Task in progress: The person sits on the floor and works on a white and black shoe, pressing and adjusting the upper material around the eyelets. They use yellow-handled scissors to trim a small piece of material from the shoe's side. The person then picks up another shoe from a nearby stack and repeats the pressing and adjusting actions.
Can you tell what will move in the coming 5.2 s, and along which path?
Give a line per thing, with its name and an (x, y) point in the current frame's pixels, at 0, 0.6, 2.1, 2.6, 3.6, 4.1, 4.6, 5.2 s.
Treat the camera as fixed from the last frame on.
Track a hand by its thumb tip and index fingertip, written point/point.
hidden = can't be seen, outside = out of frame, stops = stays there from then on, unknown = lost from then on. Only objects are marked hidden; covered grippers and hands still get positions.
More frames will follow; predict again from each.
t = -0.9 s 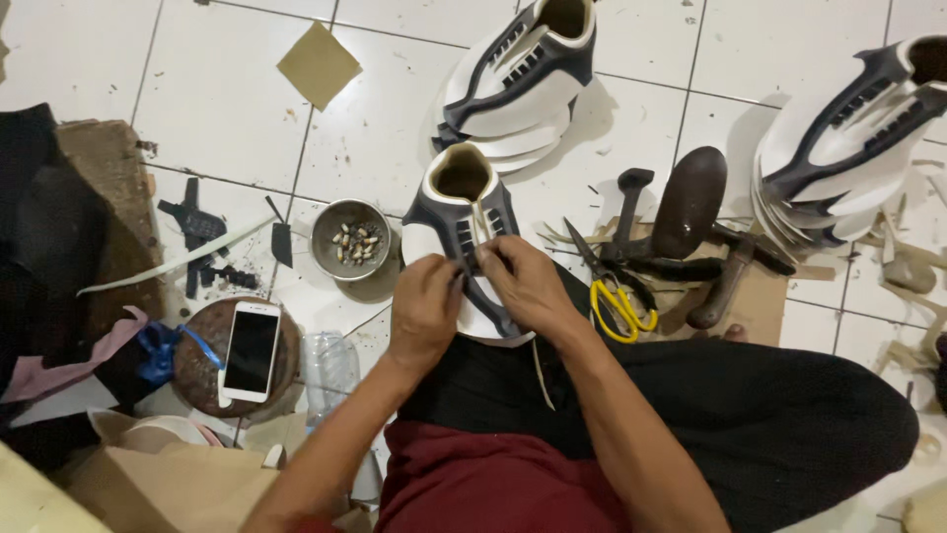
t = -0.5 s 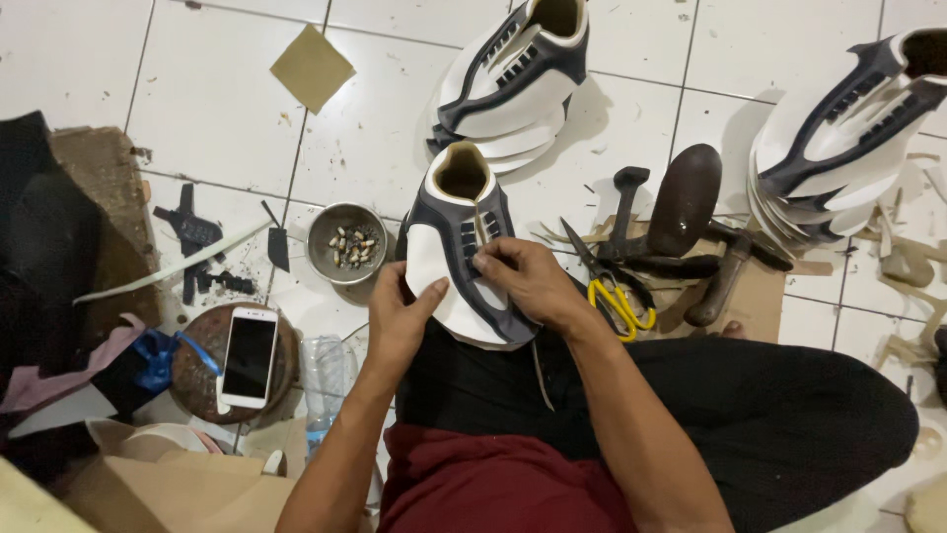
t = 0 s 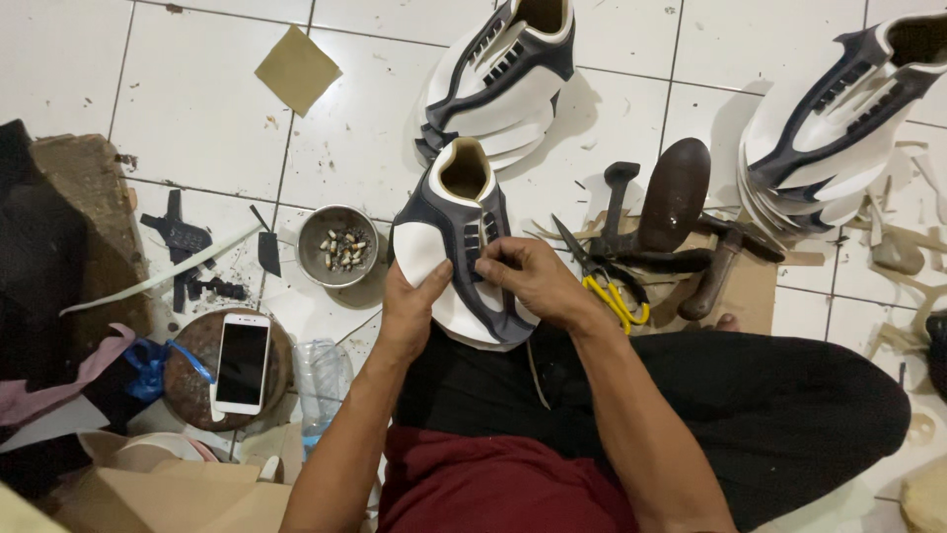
white and black shoe upper: (463, 246) (462, 245) (535, 278) (558, 274) (627, 280) (878, 172) outside (882, 93)
left hand: (452, 269)/(436, 244) (434, 263)/(434, 250) (497, 282)/(514, 254) (490, 272)/(515, 259) (587, 356)/(586, 312) (591, 317)/(599, 310) (597, 307)/(605, 305) (592, 303)/(602, 302)
right hand: (477, 272)/(479, 277) (489, 267)/(477, 268) (588, 285)/(550, 301) (631, 333)/(616, 274) (667, 361)/(668, 306) outside outside (862, 163)/(857, 189)

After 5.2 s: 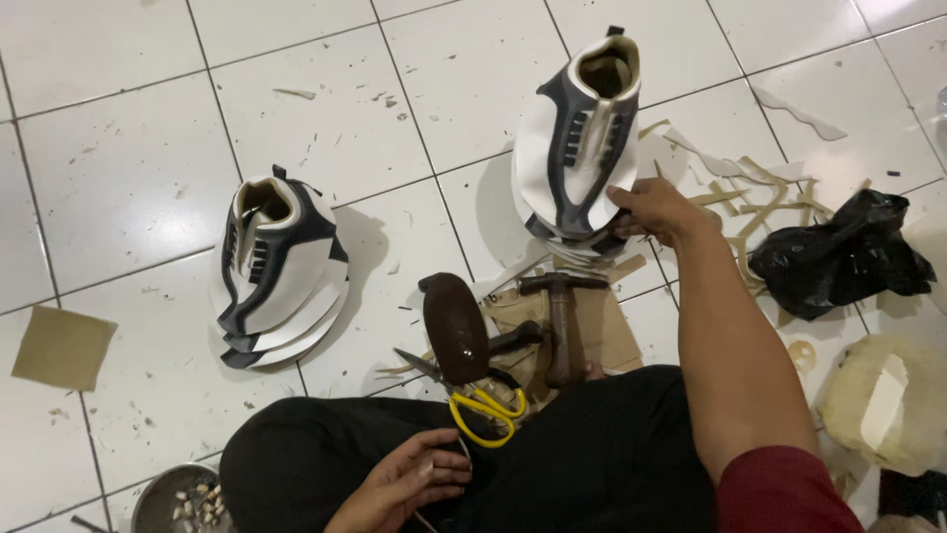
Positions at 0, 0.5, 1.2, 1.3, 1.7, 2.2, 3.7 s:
white and black shoe upper: (272, 252) (272, 252) (272, 252) (272, 252) (268, 250) (187, 248) (420, 497)
left hand: (437, 468)/(458, 444) (435, 467)/(456, 444) (367, 383)/(363, 364) (312, 336)/(294, 321) (294, 281)/(250, 273) (228, 284)/(159, 296) (380, 517)/(365, 460)
right hand: (607, 197)/(623, 210) (626, 199)/(664, 191) (515, 381)/(511, 332) (512, 361)/(517, 320) (505, 345)/(507, 318) (512, 332)/(513, 313) (421, 485)/(408, 484)

